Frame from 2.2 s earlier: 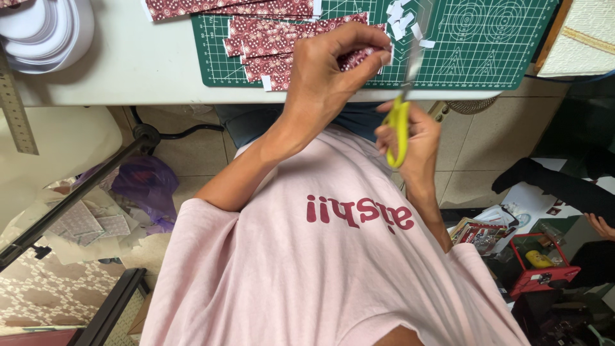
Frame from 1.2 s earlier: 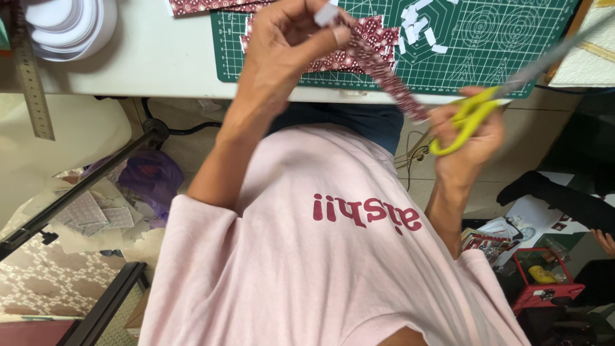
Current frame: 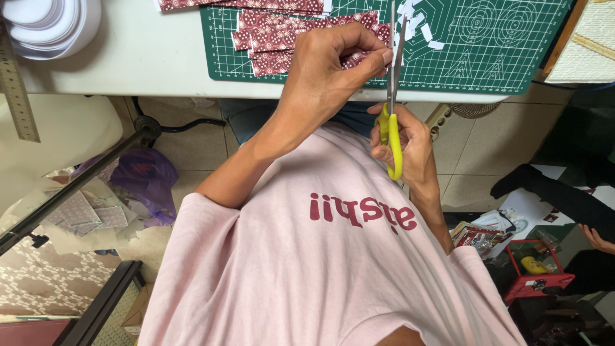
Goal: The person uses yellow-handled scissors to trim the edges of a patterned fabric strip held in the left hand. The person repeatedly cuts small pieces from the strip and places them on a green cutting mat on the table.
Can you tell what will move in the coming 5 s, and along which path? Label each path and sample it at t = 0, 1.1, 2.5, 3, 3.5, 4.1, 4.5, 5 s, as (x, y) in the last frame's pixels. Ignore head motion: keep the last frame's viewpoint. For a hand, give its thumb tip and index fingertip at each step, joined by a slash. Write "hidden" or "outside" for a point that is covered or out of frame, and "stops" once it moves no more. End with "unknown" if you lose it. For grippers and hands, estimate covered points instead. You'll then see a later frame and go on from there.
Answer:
yellow-handled scissors: (391, 108) (394, 106) (411, 97) (405, 98) (403, 101) (395, 108) stops
red patterned fabric strip: (354, 60) (357, 56) (324, 63) hidden hidden hidden hidden hidden
red patterned fabric strip: hidden hidden hidden (261, 0) (305, 28) (358, 62) stops
left hand: (388, 51)/(387, 50) (388, 50)/(387, 55) outside outside unknown
right hand: (368, 154)/(372, 113) (368, 144)/(375, 116) (385, 127)/(392, 107) (379, 129)/(386, 107) (378, 135)/(383, 107) (378, 150)/(372, 108) (376, 146)/(374, 106) (369, 141)/(374, 112)

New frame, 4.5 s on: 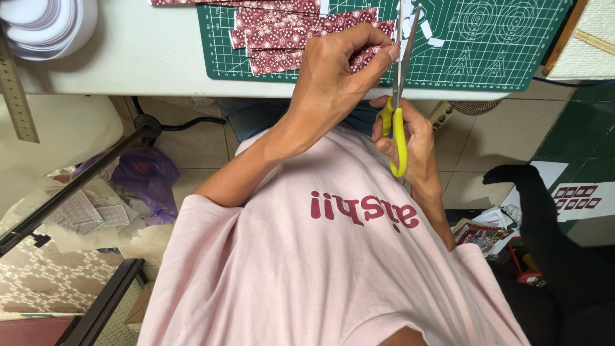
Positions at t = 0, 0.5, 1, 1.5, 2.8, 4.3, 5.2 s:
yellow-handled scissors: (396, 104) (395, 103) (395, 103) (451, 84) (400, 102) (389, 105) (414, 96)
red patterned fabric strip: (361, 60) (359, 57) (360, 57) (373, 82) (344, 45) (350, 61) (265, 59)
left hand: (394, 48)/(389, 48) (392, 47)/(389, 45) (392, 48)/(388, 45) (401, 79)/(394, 78) (370, 34)/(367, 38) (382, 51)/(380, 50) (305, 26)/(298, 22)
right hand: (376, 145)/(375, 104) (370, 139)/(375, 110) (369, 139)/(375, 112) (403, 112)/(419, 89) (389, 155)/(377, 107) (365, 145)/(371, 116) (387, 122)/(394, 104)

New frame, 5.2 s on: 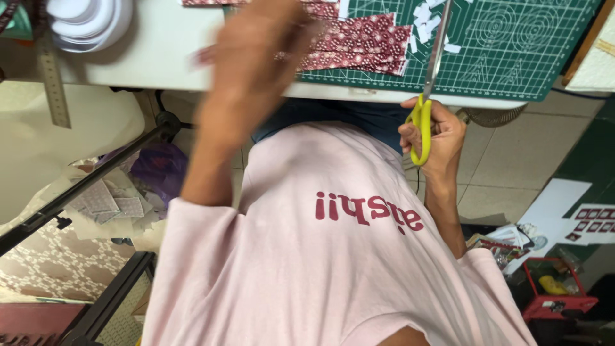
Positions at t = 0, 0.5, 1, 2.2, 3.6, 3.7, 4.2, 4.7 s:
yellow-handled scissors: (425, 97) (419, 97) (416, 99) (404, 106) (472, 80) (475, 76) (526, 84) (410, 107)
red patterned fabric strip: (279, 56) (305, 33) (305, 33) (305, 33) (305, 33) (305, 33) hidden hidden
red patterned fabric strip: hidden hidden (200, 4) (369, 59) (386, 88) (412, 97) (398, 61) (357, 44)
right hand: (397, 122)/(404, 105) (390, 126)/(398, 107) (388, 129)/(396, 108) (382, 148)/(383, 108) (419, 110)/(443, 81) (419, 107)/(446, 76) (459, 98)/(492, 78) (395, 157)/(385, 109)

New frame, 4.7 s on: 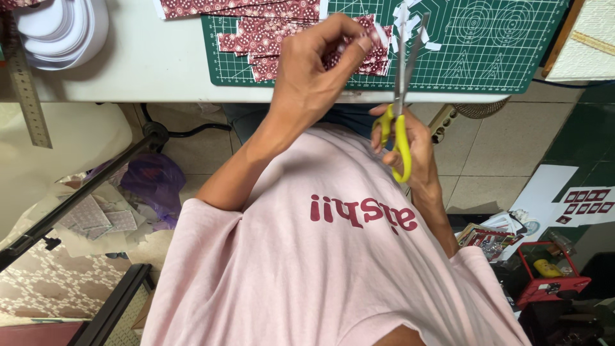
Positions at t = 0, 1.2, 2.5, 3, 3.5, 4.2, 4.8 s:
yellow-handled scissors: (398, 111) (386, 109) (411, 100) (404, 102) (404, 106) (392, 112) (392, 111)
red patterned fabric strip: (344, 50) (347, 66) (268, 74) (289, 65) stops
red patterned fabric strip: hidden hidden hidden hidden (276, 20) (355, 71) (355, 72)
left hand: (365, 38)/(364, 44) (379, 58)/(376, 57) (374, 47)/(356, 36) unknown
right hand: (385, 161)/(374, 113) (366, 150)/(368, 118) (385, 129)/(392, 109) (378, 132)/(385, 112) (379, 138)/(384, 115) (378, 159)/(368, 116) (374, 153)/(370, 117)

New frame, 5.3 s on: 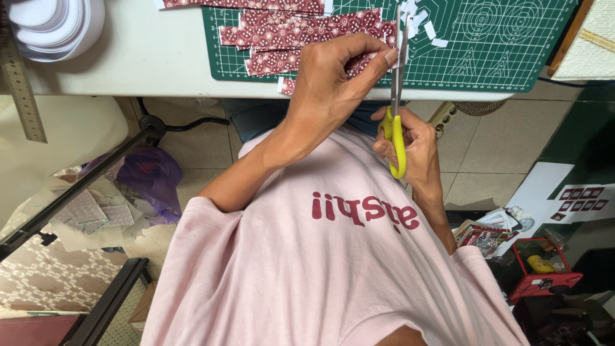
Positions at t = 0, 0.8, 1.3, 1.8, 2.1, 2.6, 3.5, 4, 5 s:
yellow-handled scissors: (395, 110) (426, 100) (482, 78) (423, 103) (409, 105) (393, 109) (392, 108) (393, 107) (475, 49)
red patterned fabric strip: (357, 66) (366, 66) (388, 105) (369, 80) (350, 55) (357, 62) (357, 61) (360, 62) (354, 83)
left hand: (392, 54)/(390, 55) (397, 55)/(394, 57) (405, 105)/(393, 98) (338, 19)/(335, 19) (375, 51)/(381, 41) (384, 59)/(385, 40) (386, 57)/(385, 39) (387, 60)/(389, 39) (338, 72)/(336, 61)
right hand: (368, 145)/(375, 120) (397, 122)/(400, 109) (427, 101)/(450, 79) (391, 136)/(402, 108) (390, 156)/(387, 107) (376, 159)/(372, 114) (367, 146)/(373, 117) (370, 142)/(375, 118) (412, 81)/(437, 59)

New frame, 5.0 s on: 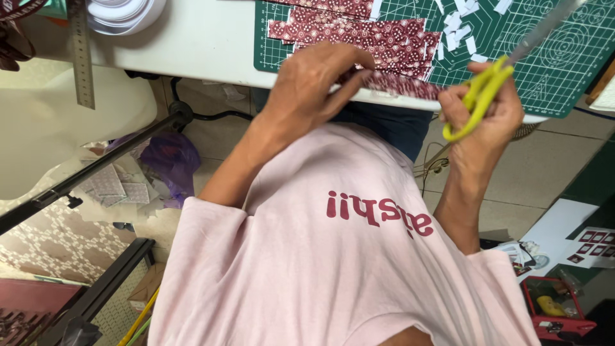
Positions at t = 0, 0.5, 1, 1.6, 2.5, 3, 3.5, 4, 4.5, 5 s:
yellow-handled scissors: (506, 62) (519, 68) (499, 90) (512, 95) (432, 120) (422, 121) (423, 120) (422, 121) (426, 123) (502, 97)
red patterned fabric strip: (386, 83) (354, 37) stops
red patterned fabric strip: hidden hidden hidden (439, 109) (395, 61) (398, 71) (399, 73) (397, 70) (403, 66) (424, 94)
right hand: (440, 89)/(467, 70) (459, 85)/(489, 70) (449, 108)/(469, 90) (475, 133)/(477, 97) (415, 170)/(406, 119) (407, 173)/(397, 125) (403, 168)/(398, 125) (396, 158)/(399, 132) (397, 155)/(404, 134) (454, 123)/(466, 101)

